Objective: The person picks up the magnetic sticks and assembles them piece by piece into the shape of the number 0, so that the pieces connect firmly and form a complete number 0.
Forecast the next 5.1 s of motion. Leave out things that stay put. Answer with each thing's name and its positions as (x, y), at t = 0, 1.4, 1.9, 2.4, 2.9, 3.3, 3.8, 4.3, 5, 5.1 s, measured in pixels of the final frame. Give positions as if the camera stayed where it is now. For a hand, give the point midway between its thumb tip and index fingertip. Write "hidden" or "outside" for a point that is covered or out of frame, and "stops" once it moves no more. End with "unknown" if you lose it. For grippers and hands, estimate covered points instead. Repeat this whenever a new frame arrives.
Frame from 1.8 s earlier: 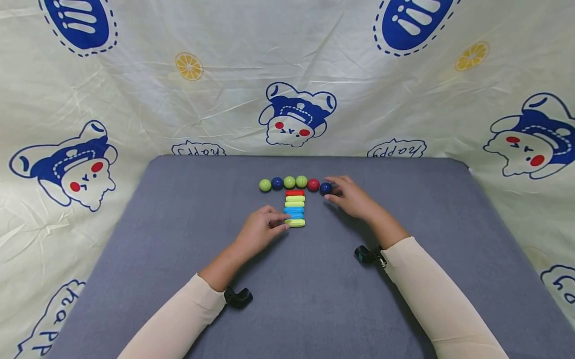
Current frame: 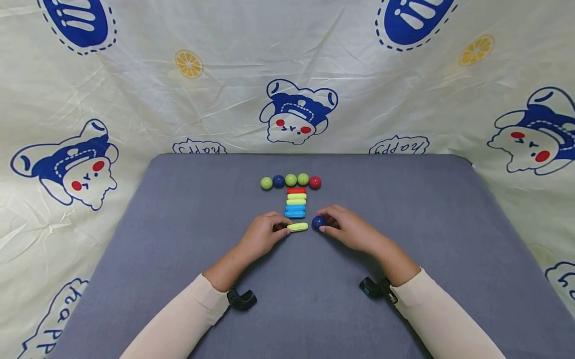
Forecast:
left hand: (302, 228) (303, 226) (303, 225) (294, 214) (285, 199) (276, 186) (276, 183) (277, 182) (278, 191) (278, 193)

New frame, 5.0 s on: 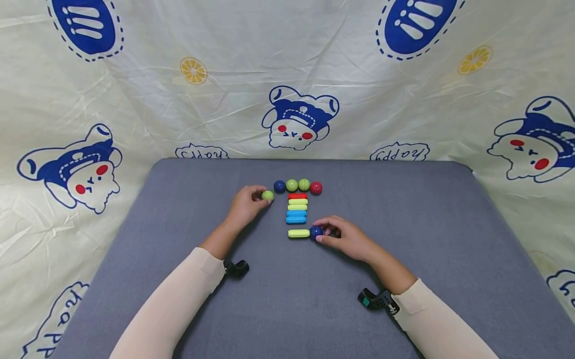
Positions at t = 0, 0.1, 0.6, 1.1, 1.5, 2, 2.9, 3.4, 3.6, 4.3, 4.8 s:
green magnetic ball: (268, 196) (268, 198) (269, 209) (271, 218) (273, 224) (277, 231) (281, 232) stops
left hand: (279, 196) (279, 198) (280, 208) (282, 217) (285, 223) (289, 229) (292, 230) (292, 230) (292, 230) (297, 218) (303, 219)

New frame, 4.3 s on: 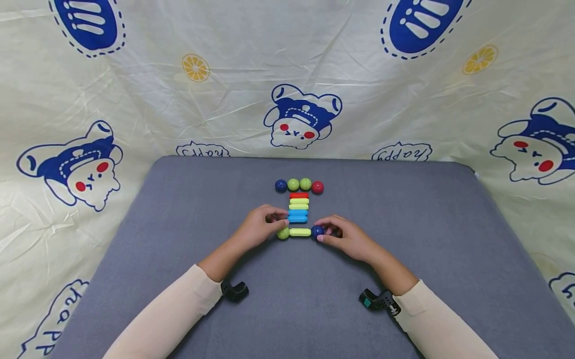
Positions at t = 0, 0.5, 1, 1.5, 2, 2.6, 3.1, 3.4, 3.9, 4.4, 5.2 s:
light blue magnetic stick: (297, 218) (298, 219) (299, 219) (300, 221) (295, 211) (274, 213) (266, 225) (266, 229) (269, 236) (279, 242) (281, 247)
left hand: (298, 218) (305, 218) (304, 220) (304, 222) (300, 211) (280, 215) (273, 225) (272, 229) (276, 238) (289, 241) (293, 228)

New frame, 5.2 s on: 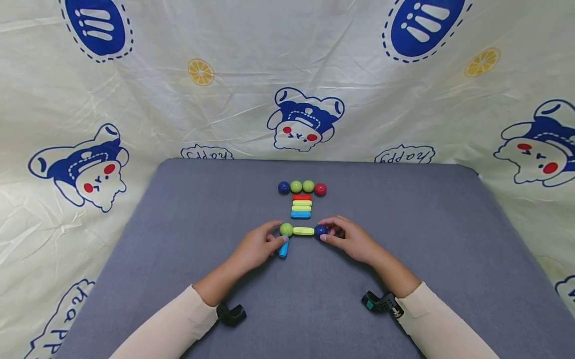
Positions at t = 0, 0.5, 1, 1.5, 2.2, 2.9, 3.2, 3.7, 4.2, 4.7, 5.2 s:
red magnetic ball: (321, 189) (321, 189) (321, 189) (321, 189) (321, 189) (320, 189) (322, 189) (324, 188) (310, 205) (300, 234) (289, 258)
right hand: (329, 229) (329, 229) (329, 228) (332, 219) (334, 192) (331, 189) (333, 188) (333, 188) (321, 206) (311, 234) (300, 258)

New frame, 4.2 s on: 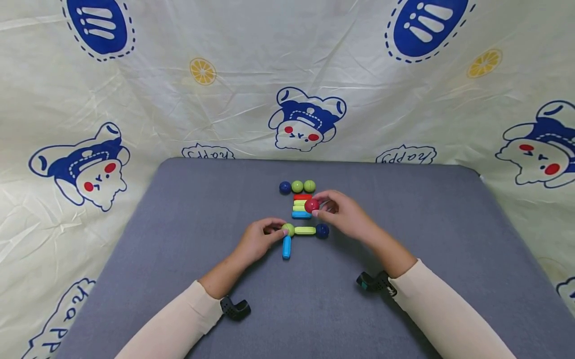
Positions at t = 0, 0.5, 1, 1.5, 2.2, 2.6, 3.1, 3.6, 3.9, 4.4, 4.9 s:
red magnetic ball: (312, 205) (301, 234) (290, 258) (286, 265) stops
right hand: (323, 206) (312, 234) (301, 258) (297, 263) (296, 263) (297, 261) (314, 240) (326, 225) (323, 221) (319, 215) (317, 216)

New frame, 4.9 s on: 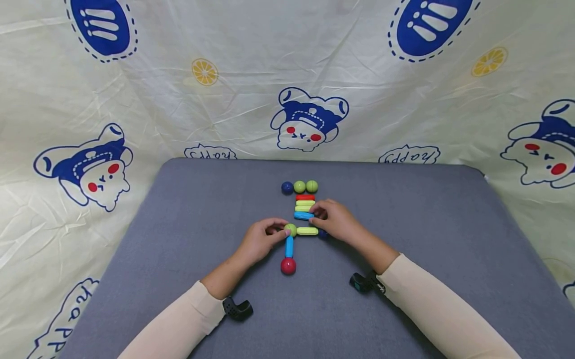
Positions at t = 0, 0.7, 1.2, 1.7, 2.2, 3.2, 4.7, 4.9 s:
light blue magnetic stick: (305, 215) (308, 211) (312, 218) (312, 247) (302, 269) (294, 276) stops
right hand: (319, 216) (323, 214) (326, 217) (322, 239) (310, 256) (301, 258) (325, 227) (330, 221)

